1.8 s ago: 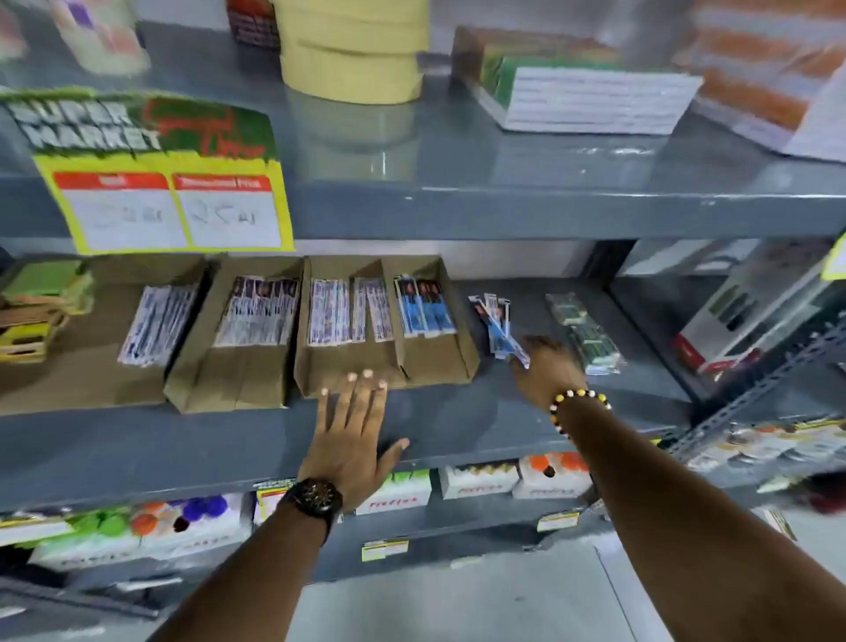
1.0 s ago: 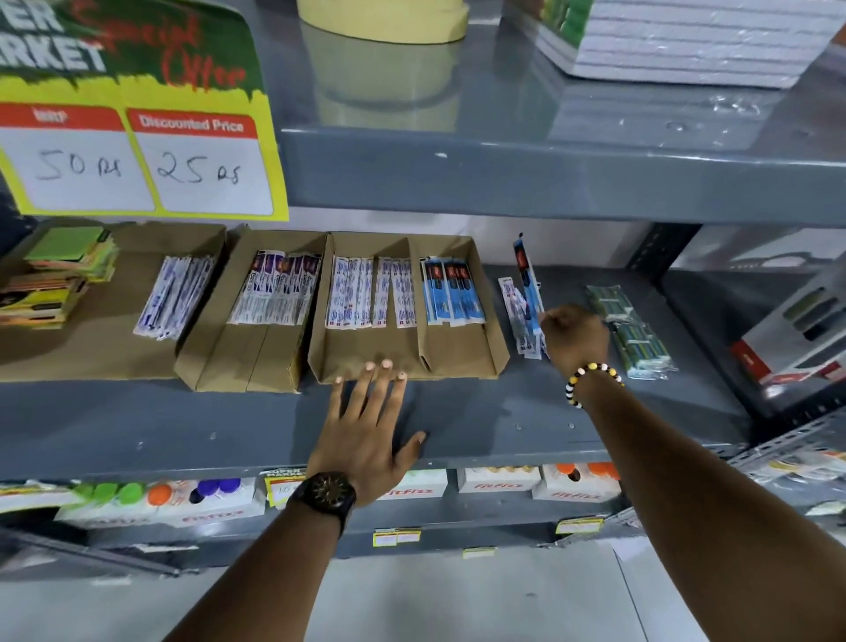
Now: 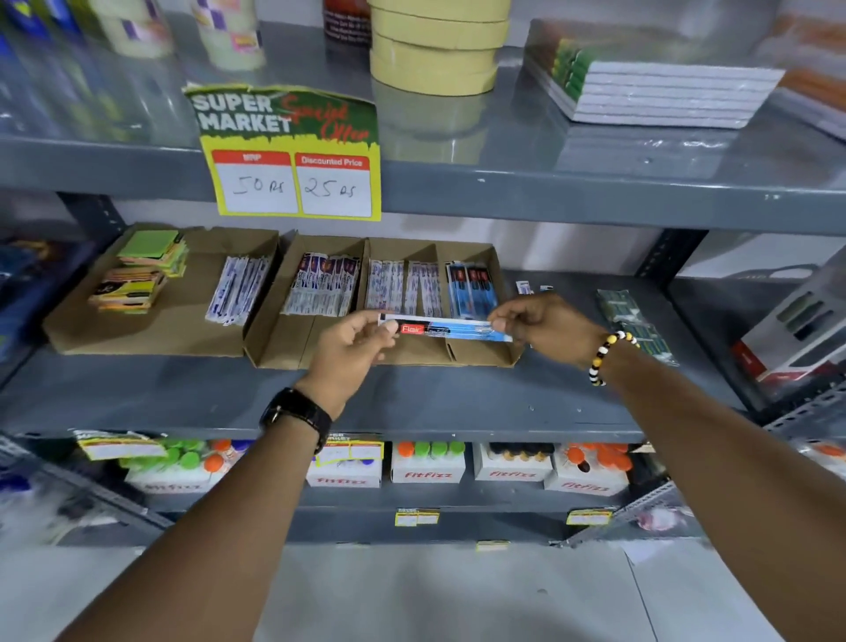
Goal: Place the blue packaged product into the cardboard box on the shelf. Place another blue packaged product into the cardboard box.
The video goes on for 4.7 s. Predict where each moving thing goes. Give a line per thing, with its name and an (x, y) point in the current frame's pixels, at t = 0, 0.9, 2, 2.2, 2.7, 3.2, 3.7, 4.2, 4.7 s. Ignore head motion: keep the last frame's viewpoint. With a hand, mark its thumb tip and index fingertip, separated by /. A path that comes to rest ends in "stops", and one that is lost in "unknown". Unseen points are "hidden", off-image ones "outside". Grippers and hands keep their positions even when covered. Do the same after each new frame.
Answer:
blue pen packet: (446, 327) (461, 336) (468, 294) stops
blue pen packet: (546, 290) (546, 290) (546, 290) (546, 290) (542, 305) (572, 277) (497, 325) (488, 359) (488, 375)
left hand: (392, 325)/(392, 314) (406, 319)/(407, 319) (441, 403)/(423, 368) (440, 403)/(423, 369) (438, 405)/(422, 370) (442, 402)/(421, 364) (432, 328)/(425, 317) (418, 343)/(424, 350) (419, 347)/(421, 355)
right hand: (495, 323)/(488, 325) (516, 346)/(514, 344) (493, 320)/(490, 312) (550, 310)/(538, 308) (535, 333)/(552, 342) (578, 315)/(582, 316) (543, 328)/(540, 326) (536, 344)/(529, 341) (529, 376)/(526, 372)

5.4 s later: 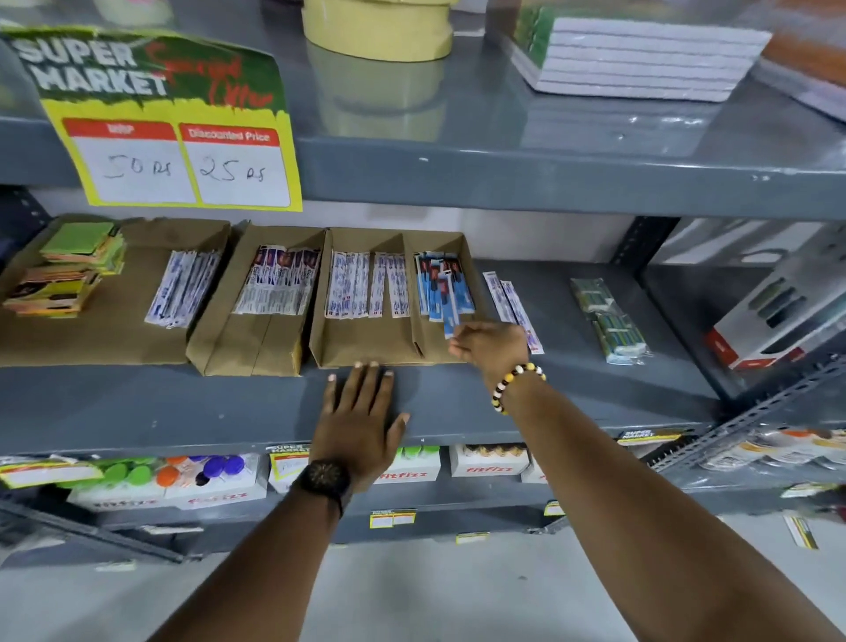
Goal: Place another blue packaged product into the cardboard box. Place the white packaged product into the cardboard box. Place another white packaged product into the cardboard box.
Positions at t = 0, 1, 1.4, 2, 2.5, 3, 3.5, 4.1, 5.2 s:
blue pen packet: (448, 303) (433, 296) stops
white pen packet: (522, 316) (515, 309) (541, 297) (474, 309) (417, 369) (403, 371) (373, 308) (351, 300) (368, 305)
left hand: (402, 416)/(385, 382) (400, 413)/(389, 378) (402, 413)/(387, 376) (359, 320)/(343, 295) (325, 349)/(330, 336) (319, 333)/(322, 321) (373, 405)/(361, 367) stops
right hand: (457, 340)/(454, 334) (531, 344)/(538, 351) (557, 320)/(560, 325) (548, 316)/(540, 313) (502, 330)/(488, 328) (476, 362)/(474, 359) (412, 341)/(411, 333) (380, 332)/(372, 312) (530, 331)/(523, 330)

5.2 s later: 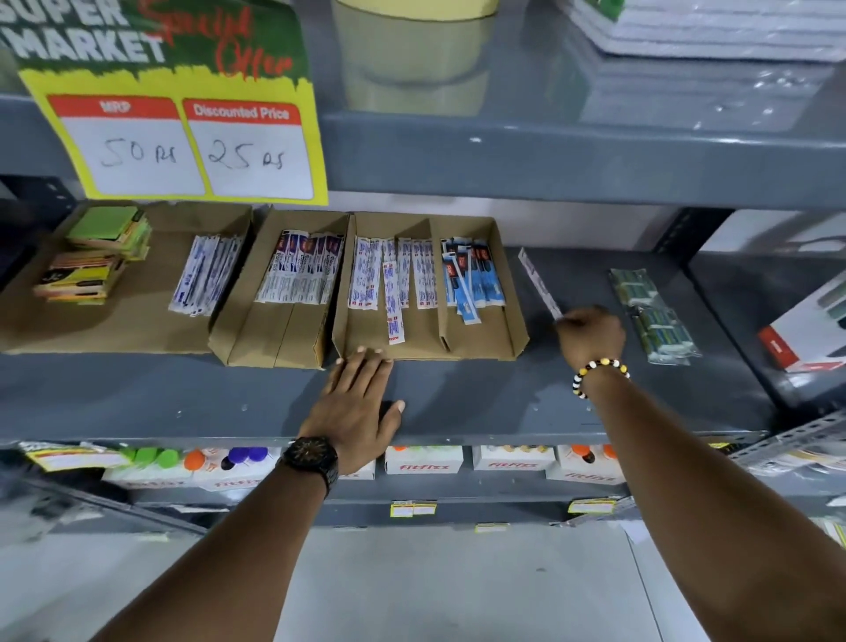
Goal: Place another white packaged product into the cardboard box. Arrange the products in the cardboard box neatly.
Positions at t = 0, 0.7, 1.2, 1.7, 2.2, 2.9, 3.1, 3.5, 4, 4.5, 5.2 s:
white pen packet: (393, 303) (393, 303) (393, 303) (393, 303) (393, 303) (393, 303) (393, 303) (393, 303) (390, 302) (389, 278) (388, 274)
white pen packet: (539, 285) (491, 334) (458, 346) (452, 339) (395, 289) (398, 280) (398, 280) (398, 280) (396, 286) (383, 267) (381, 266)
left hand: (397, 401)/(385, 356) (400, 336)/(407, 320) (367, 349)/(374, 335) (365, 353)/(372, 340) (395, 411)/(381, 367) (395, 402)/(385, 363) (410, 363)/(395, 326) (370, 355)/(371, 317) (380, 361)/(393, 333) (392, 342)/(384, 303) (390, 331)/(378, 294)
right hand: (564, 327)/(556, 325) (580, 327)/(572, 321) (543, 348)/(538, 342) (500, 391)/(494, 383) (408, 311)/(408, 310) (518, 342)/(506, 341) (531, 329)/(518, 331) (454, 321)/(443, 303) (418, 353)/(413, 351) (400, 325)/(406, 321) (402, 317)/(404, 311)

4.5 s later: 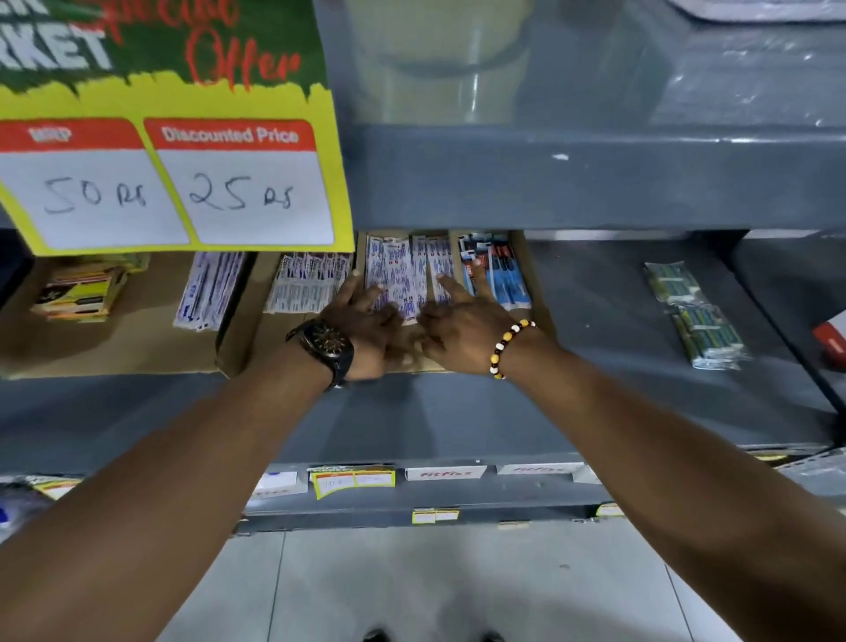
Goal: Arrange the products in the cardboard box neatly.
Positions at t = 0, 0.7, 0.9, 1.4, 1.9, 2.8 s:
blue pen packet: (476, 274) (476, 274) (476, 274) (476, 274) (491, 282) (499, 277)
left hand: (413, 354)/(402, 310) (411, 343)/(395, 301) (429, 362)/(416, 312) (512, 361)/(488, 314) (521, 354)/(506, 322) (510, 345)/(497, 304)
right hand: (422, 337)/(426, 329) (424, 328)/(425, 318) (461, 332)/(458, 313) (535, 351)/(523, 312) (527, 343)/(508, 338) (527, 330)/(514, 317)

